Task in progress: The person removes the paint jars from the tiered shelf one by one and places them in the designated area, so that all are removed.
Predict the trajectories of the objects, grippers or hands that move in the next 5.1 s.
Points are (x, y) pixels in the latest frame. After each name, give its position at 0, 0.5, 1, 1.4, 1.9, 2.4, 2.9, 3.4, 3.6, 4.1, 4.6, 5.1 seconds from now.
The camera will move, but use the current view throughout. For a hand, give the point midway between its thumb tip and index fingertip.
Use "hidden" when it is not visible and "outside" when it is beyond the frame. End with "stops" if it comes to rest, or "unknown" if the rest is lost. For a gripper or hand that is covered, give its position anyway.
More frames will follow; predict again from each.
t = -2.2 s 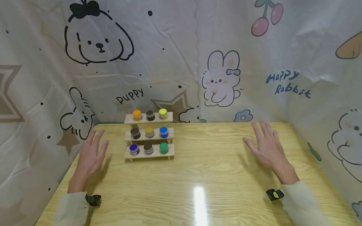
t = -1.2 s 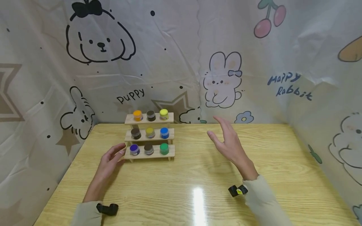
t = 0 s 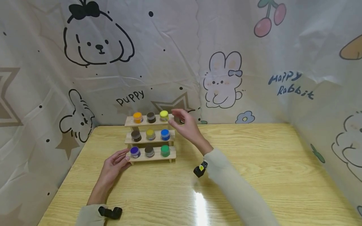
bright yellow paint jar: (164, 116) (164, 115) (164, 115) (170, 115) (183, 120) (191, 127) (198, 129) (200, 132) stops
right hand: (171, 116) (165, 115) (165, 115) (170, 114) (182, 120) (191, 126) (197, 129) (199, 132) (198, 133) (199, 133) (200, 131) (195, 125)

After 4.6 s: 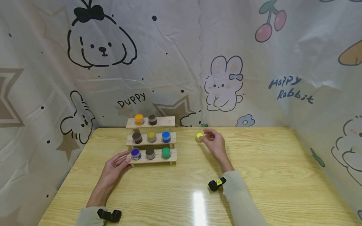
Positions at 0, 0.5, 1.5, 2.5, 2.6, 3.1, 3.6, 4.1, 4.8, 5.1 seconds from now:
dark brown paint jar: (153, 119) (153, 119) (153, 119) (153, 119) (152, 118) (158, 120) (166, 121) (180, 124) (202, 124) (209, 127)
right hand: (201, 133) (196, 127) (161, 116) (153, 118) (153, 118) (158, 119) (167, 121) (180, 124) (201, 124) (208, 126)

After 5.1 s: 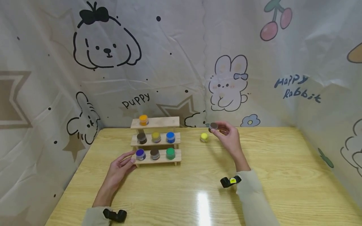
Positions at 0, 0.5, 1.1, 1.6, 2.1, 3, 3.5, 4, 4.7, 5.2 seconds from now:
dark brown paint jar: (213, 127) (220, 131) (221, 136) stops
right hand: (212, 126) (219, 130) (221, 135) (221, 137) (223, 133) (209, 126) (186, 122) (163, 118) (150, 115) (145, 118)

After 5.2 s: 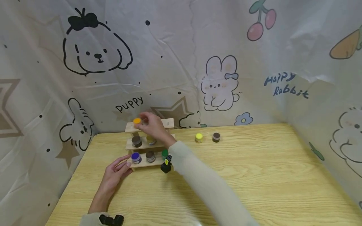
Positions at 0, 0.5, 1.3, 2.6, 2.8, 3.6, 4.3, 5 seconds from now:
orange paint jar: (137, 122) (139, 123) (153, 122) (191, 127) (198, 127) (223, 124) (234, 128) (235, 135)
right hand: (139, 120) (140, 122) (154, 122) (191, 126) (198, 127) (223, 124) (233, 127) (234, 133)

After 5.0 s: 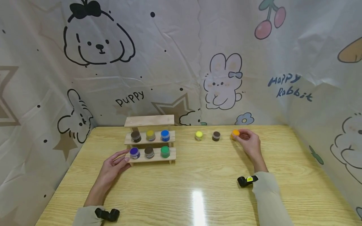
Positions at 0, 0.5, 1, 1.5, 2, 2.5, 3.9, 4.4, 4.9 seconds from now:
right hand: (234, 133) (235, 134) (235, 134) (237, 126) (228, 122) (213, 125) (167, 133) (165, 134) (170, 136)

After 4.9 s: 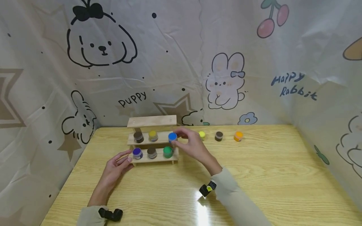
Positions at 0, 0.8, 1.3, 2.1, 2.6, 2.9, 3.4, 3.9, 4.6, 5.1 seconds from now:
blue paint jar: (173, 138) (187, 144) (196, 144) (202, 146) stops
right hand: (172, 137) (186, 143) (195, 143) (202, 146) (203, 146) (203, 146) (202, 139) (180, 136) (158, 133) (154, 133)

